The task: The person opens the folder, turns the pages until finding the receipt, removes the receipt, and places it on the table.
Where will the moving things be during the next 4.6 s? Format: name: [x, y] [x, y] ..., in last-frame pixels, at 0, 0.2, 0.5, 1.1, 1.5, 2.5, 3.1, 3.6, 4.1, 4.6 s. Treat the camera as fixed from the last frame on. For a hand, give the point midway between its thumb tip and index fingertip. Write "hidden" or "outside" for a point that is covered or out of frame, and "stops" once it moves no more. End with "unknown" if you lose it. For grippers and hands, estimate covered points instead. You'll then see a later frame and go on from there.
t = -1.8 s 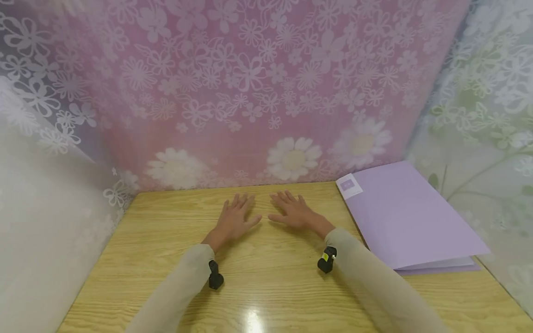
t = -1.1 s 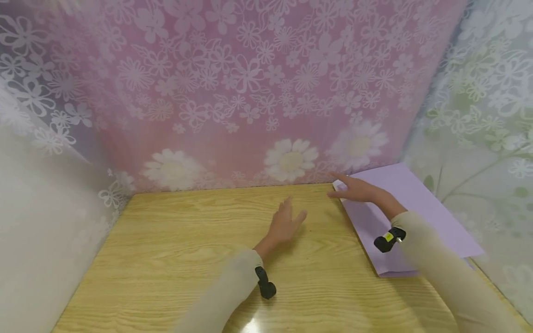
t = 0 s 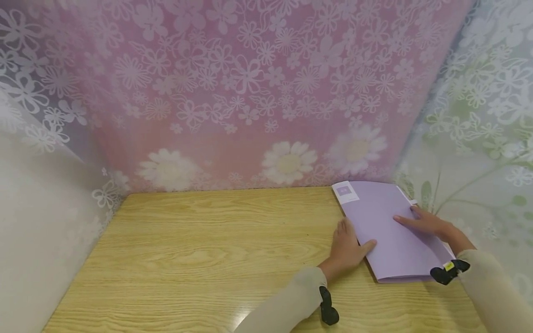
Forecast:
purple folder: [391, 231] [386, 230] [378, 229] [335, 225] [299, 228] [281, 232] [282, 232] [282, 231] [282, 230] [279, 224]
left hand: [364, 227] [360, 225] [352, 221] [303, 219] unknown
right hand: [410, 211] [409, 211] [405, 208] [358, 207] [327, 212] [321, 230] [323, 234] [324, 233] [324, 233] [319, 234]

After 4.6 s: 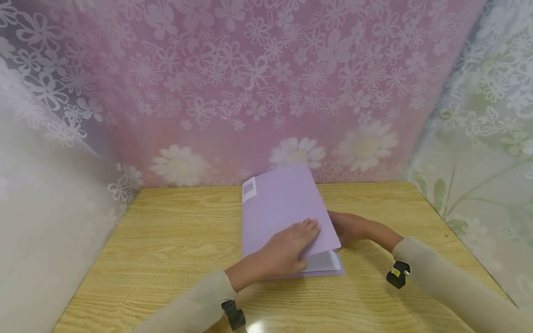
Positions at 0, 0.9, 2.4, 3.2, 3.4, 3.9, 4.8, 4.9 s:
purple folder: [285, 220] [249, 230] [244, 234] [243, 233] [244, 233] [239, 228] stops
left hand: [317, 241] [249, 203] [178, 245] [186, 231] [197, 220] [247, 217] [274, 244] [274, 244]

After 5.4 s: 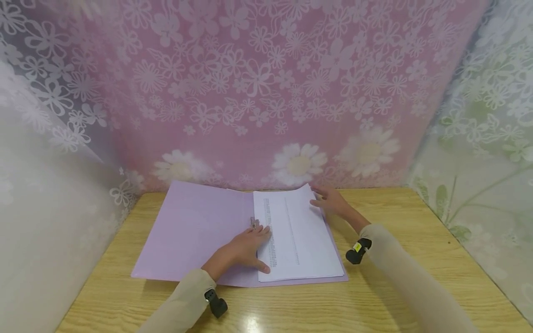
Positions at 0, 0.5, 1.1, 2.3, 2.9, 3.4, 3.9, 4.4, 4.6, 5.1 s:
white printed sheet: [293, 233] [293, 232] [292, 233] [294, 229] [285, 227] [270, 228] [249, 227] [233, 233] stops
right hand: [316, 192] [317, 192] [315, 194] [314, 205] [294, 219] [285, 225] [281, 231] [287, 220] [293, 212] [311, 195]

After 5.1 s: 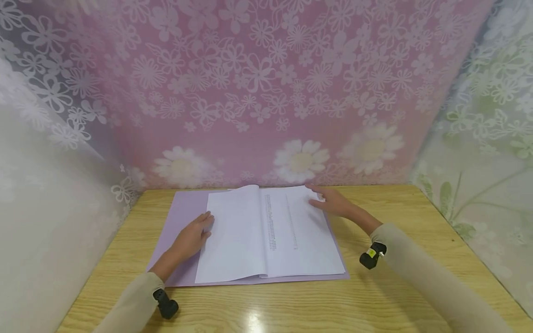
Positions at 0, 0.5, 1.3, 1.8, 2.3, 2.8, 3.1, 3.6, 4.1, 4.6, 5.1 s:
white printed sheet: [298, 231] [298, 231] [299, 231] [298, 230] [299, 231] [298, 228] [298, 227] [292, 230] [281, 225] [263, 224] [246, 224]
left hand: [218, 224] [219, 226] [219, 226] [219, 226] [219, 226] [219, 226] [219, 226] [220, 225] [228, 218] [251, 204] [240, 210]
right hand: [313, 193] [316, 187] [317, 188] [316, 188] [316, 185] [315, 187] [317, 194] [309, 213] [296, 225] [284, 227] [278, 231]

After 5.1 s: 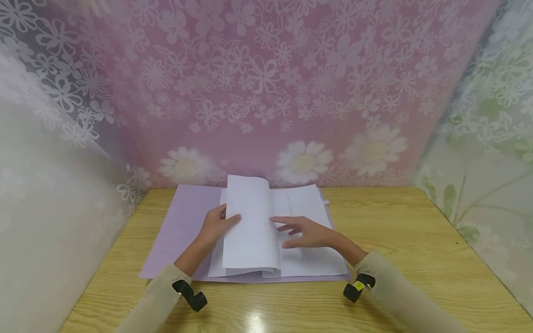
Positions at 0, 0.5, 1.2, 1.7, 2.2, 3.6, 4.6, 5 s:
white printed sheet: [250, 224] [242, 225] [240, 230] stops
left hand: [243, 210] [231, 219] [224, 223] [226, 224] [229, 226] stops
right hand: [281, 231] [283, 228] [309, 200] [324, 189] [323, 188] [318, 189] [322, 199] [320, 202]

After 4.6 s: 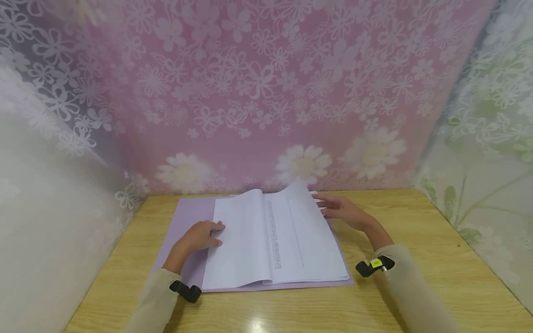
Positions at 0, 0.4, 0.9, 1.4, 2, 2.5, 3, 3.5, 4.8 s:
white printed sheet: [302, 234] [301, 234] [298, 236] [289, 232] [262, 232] [246, 232] [239, 238] stops
left hand: [229, 234] [229, 234] [232, 227] [260, 215] [260, 214] [241, 212] [229, 224] [222, 228] unknown
right hand: [321, 203] [320, 206] [312, 216] [300, 224] [286, 233] [283, 232] [294, 214] [315, 182] [320, 194]

